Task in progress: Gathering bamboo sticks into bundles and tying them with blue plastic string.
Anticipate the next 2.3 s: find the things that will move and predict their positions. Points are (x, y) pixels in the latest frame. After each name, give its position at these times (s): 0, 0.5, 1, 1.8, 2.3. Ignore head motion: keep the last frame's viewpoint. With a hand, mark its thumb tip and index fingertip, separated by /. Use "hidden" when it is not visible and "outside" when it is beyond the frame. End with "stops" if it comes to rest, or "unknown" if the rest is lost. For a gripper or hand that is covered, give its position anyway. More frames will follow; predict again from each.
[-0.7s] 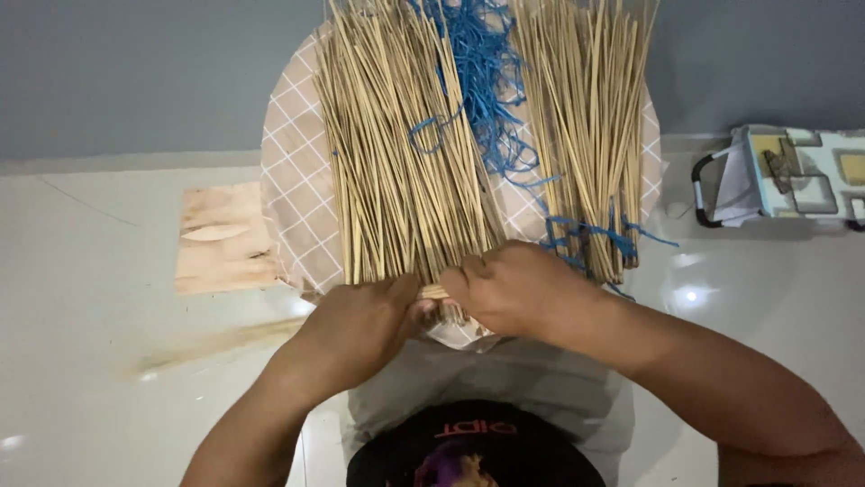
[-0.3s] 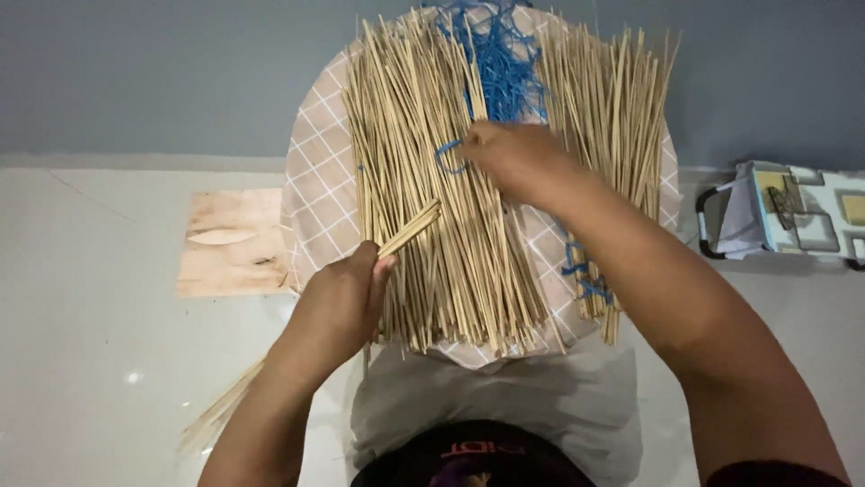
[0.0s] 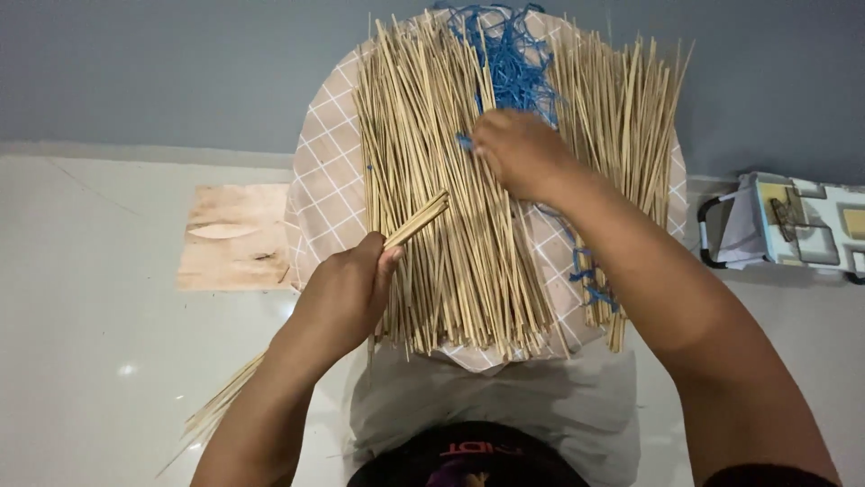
small bundle of bamboo sticks: (316, 317) (394, 297) (403, 289) (356, 345) (378, 333)
piece of blue plastic string: (466, 141) (461, 207) (476, 219) (479, 279) (528, 301)
left hand: (395, 252)/(384, 271) (473, 262)/(478, 221) (476, 239)/(498, 203) (460, 305)/(481, 256) (508, 323)/(524, 292)
right hand: (484, 150)/(486, 149) (500, 228)/(481, 213) (530, 276)/(504, 262) (493, 293)/(481, 283) (569, 271)/(556, 284)

